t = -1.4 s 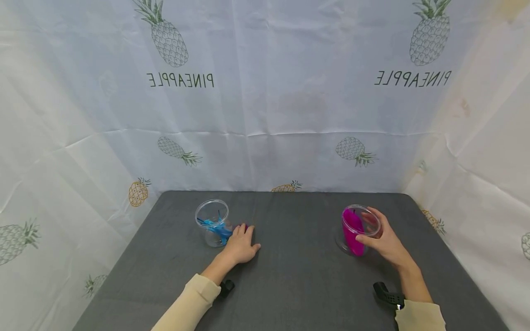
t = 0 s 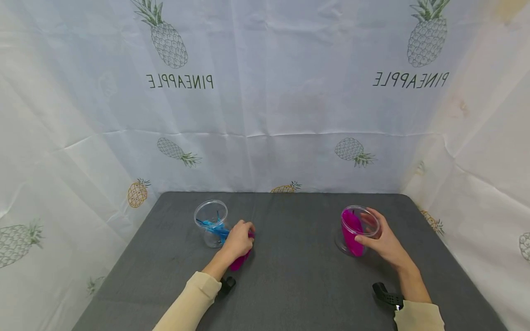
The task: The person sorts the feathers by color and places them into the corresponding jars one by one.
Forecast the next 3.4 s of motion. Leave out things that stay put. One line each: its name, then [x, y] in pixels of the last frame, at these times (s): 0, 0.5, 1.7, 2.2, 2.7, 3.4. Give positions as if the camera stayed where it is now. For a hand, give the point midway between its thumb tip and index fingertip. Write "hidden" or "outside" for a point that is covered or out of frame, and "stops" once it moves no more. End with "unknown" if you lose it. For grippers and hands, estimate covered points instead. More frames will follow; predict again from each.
magenta feather: [240, 259] [243, 259] [299, 233] [320, 217] [337, 209] [354, 224]
left hand: [253, 239] [259, 239] [304, 213] [322, 198] [336, 188] [355, 204]

